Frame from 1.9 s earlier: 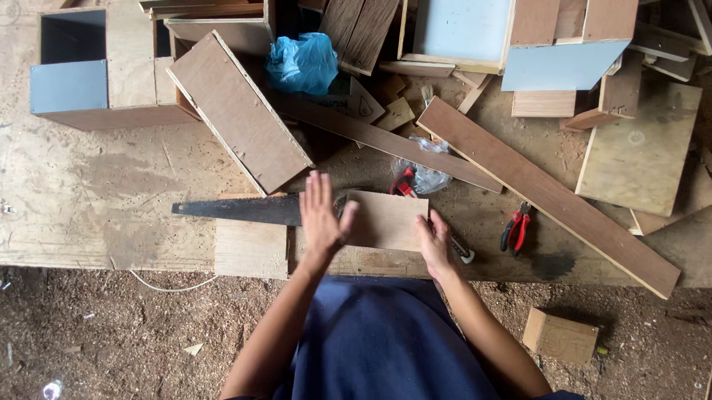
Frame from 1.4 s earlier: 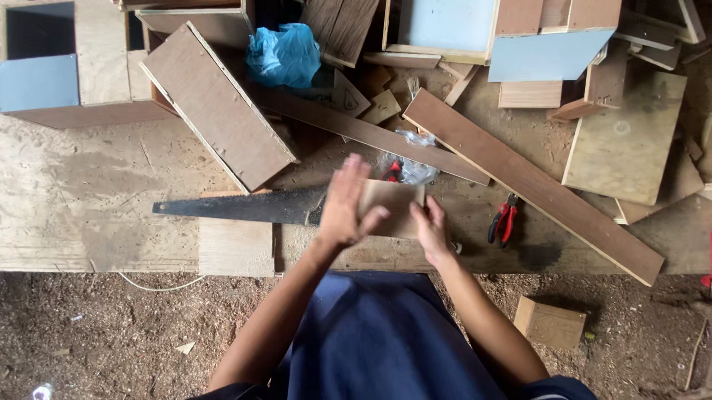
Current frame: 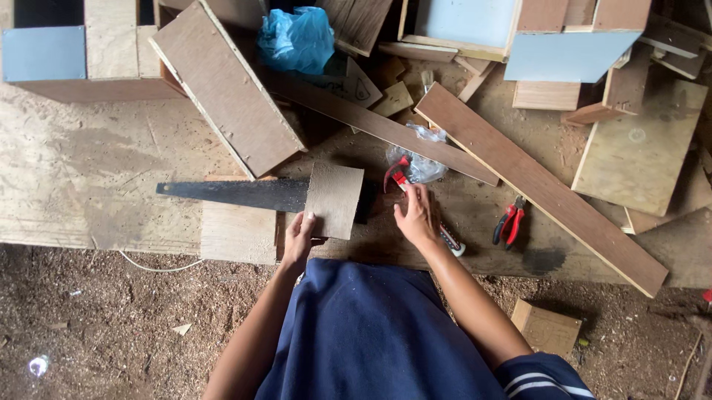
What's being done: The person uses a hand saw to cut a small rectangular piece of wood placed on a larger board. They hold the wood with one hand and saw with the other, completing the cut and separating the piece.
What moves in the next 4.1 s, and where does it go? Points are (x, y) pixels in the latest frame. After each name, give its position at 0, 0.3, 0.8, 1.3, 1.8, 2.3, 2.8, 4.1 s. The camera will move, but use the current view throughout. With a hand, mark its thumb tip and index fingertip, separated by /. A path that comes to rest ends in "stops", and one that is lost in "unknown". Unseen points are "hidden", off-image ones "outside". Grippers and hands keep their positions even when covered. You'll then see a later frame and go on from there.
small rectangular plywood piece: (334, 201) (317, 208) (280, 225) (265, 234) (262, 236) (258, 224) (261, 216) (254, 208)
hand saw: (269, 194) (269, 194) (269, 194) (274, 199) (232, 227) (199, 273) (193, 251) (154, 288)
left hand: (311, 214)/(318, 213) (290, 223)/(297, 217) (237, 250)/(257, 236) (224, 263)/(246, 237) (220, 264)/(245, 234) (219, 258)/(251, 223) (223, 247)/(252, 216) (214, 247)/(243, 213)
right hand: (397, 206)/(407, 186) (396, 199)/(404, 181) (363, 201)/(378, 166) (380, 201)/(383, 184) (361, 210)/(362, 210) (338, 243)/(342, 244) (335, 230)/(344, 233) (328, 248)/(338, 237)

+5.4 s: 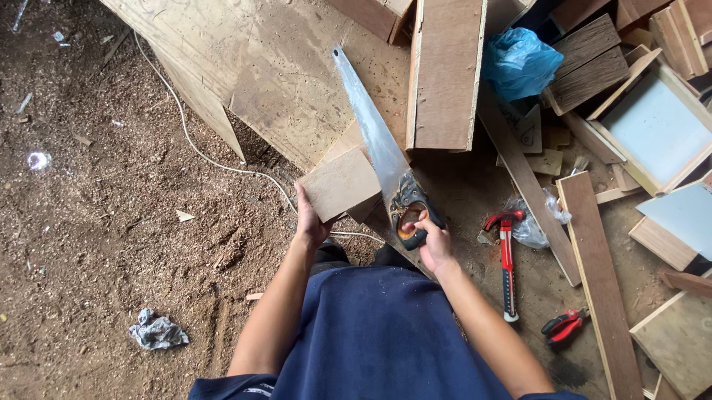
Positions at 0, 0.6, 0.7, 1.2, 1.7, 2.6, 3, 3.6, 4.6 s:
small rectangular plywood piece: (339, 184) (356, 173) (356, 172) (357, 155) (361, 160) (374, 160) (342, 168) (336, 191) (339, 191)
hand saw: (386, 159) (346, 166) (347, 168) (367, 151) (342, 176) (348, 173) (372, 157) (348, 171) (345, 174)
left hand: (296, 184)/(326, 177) (316, 168)/(350, 168) (313, 170)/(346, 165) (317, 169)/(341, 164) (305, 169)/(345, 160) (320, 172)/(344, 163) (332, 191)/(320, 176) (302, 182)/(318, 176) (308, 171)/(326, 173)
right hand: (419, 221)/(422, 216) (374, 245)/(383, 238) (377, 242)/(386, 245) (409, 230)/(411, 236) (403, 234)/(405, 246) (421, 220)/(417, 235) (437, 214)/(429, 228) (424, 222)/(418, 237) (423, 215)/(420, 231)

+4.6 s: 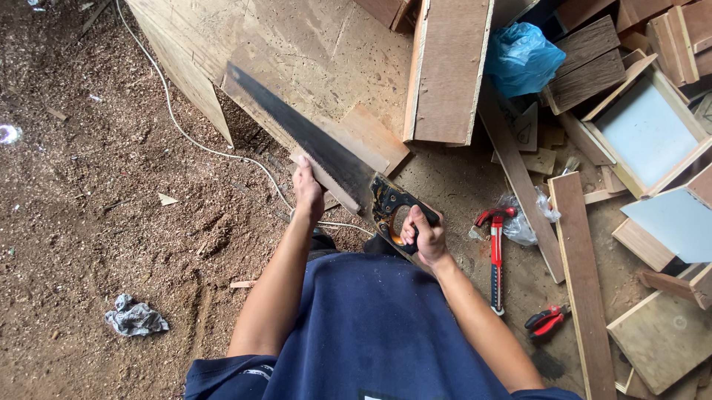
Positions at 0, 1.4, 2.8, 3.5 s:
small rectangular plywood piece: (330, 181) (320, 178) (330, 178) (299, 164)
hand saw: (339, 163) (380, 141) (391, 146) (376, 127)
left hand: (300, 159)/(317, 162) (283, 174)/(297, 171) (315, 179)/(311, 177) (283, 153)/(273, 154)
right hand: (416, 208)/(412, 224) (419, 204)/(420, 215) (402, 203)/(409, 202) (412, 190)/(408, 185)

